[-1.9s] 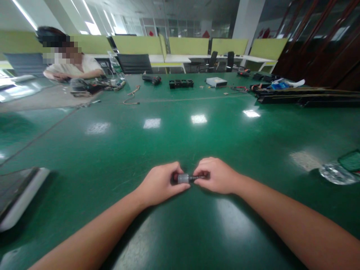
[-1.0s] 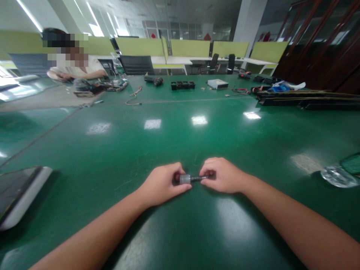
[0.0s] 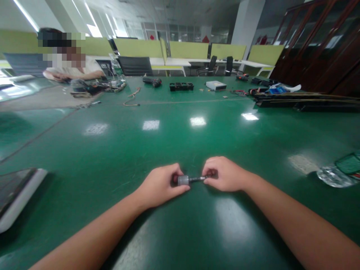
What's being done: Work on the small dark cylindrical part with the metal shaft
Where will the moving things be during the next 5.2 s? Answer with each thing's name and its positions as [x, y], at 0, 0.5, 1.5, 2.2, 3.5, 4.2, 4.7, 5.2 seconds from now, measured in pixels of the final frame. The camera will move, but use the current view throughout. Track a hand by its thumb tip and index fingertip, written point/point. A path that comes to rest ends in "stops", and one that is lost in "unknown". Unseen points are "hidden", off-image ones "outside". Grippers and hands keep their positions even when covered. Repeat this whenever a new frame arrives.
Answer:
right hand: [207, 182]/[206, 180] [210, 180]/[208, 178] [200, 186]/[191, 177] [194, 184]/[191, 181] [196, 184]/[195, 182] [198, 185]/[197, 182] [202, 183]/[201, 180] [206, 181]/[204, 179]

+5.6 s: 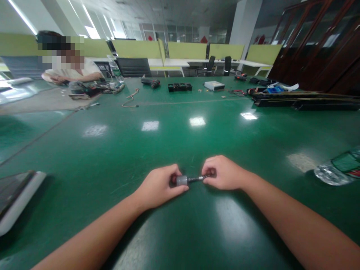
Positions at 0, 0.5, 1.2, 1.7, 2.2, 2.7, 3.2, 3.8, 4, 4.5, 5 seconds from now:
right hand: [207, 181]/[205, 179] [209, 180]/[207, 178] [201, 184]/[188, 173] [194, 185]/[190, 179] [191, 184]/[190, 182] [193, 184]/[192, 182] [195, 184]/[193, 182] [197, 184]/[197, 182] [199, 184]/[197, 181] [202, 183]/[201, 181] [206, 182]/[204, 180]

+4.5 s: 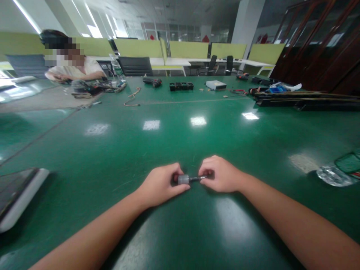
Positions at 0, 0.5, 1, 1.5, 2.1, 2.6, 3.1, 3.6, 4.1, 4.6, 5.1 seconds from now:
right hand: [203, 182]/[202, 180] [206, 181]/[205, 179] [211, 177]/[208, 176] [208, 180]/[205, 178] [200, 184]/[190, 173] [195, 184]/[191, 179] [194, 183]/[192, 180] [196, 183]/[193, 180] [198, 183]/[194, 181] [196, 184]/[195, 180] [199, 183]/[198, 180]

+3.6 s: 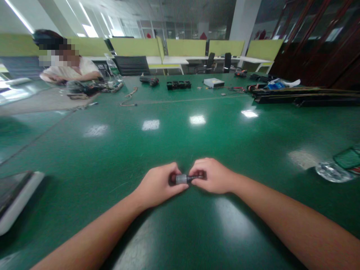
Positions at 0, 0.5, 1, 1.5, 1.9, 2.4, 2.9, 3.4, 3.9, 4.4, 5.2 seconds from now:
right hand: [194, 182]/[191, 180] [196, 183]/[193, 180] [194, 183]/[194, 180] [197, 182]/[197, 179] [200, 181]/[199, 178] [204, 180]/[202, 178] [209, 178]/[207, 176] [208, 178]/[206, 177] [199, 183]/[187, 171] [195, 183]/[189, 178] [191, 182]/[190, 180]

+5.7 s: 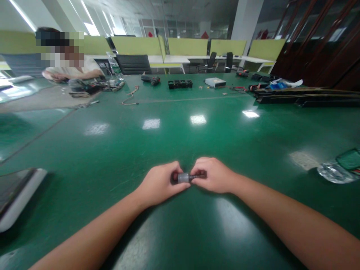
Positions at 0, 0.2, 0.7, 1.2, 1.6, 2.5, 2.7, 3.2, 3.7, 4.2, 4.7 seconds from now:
right hand: [194, 181]/[193, 180] [195, 181]/[193, 180] [196, 182]/[195, 180] [198, 182]/[196, 180] [199, 182]/[198, 179] [205, 180]/[203, 177] [207, 179]/[205, 177] [208, 178]/[206, 176] [206, 179]/[204, 177] [203, 179]/[193, 167] [196, 182]/[192, 177]

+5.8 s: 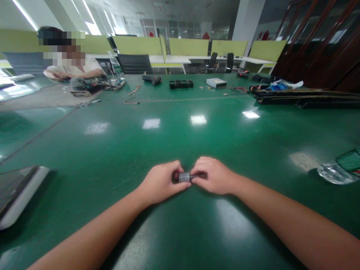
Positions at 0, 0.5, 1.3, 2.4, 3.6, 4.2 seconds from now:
right hand: [193, 181]/[192, 179] [194, 181]/[193, 180] [195, 182]/[194, 180] [200, 181]/[199, 178] [207, 179]/[206, 176] [210, 176]/[209, 174]

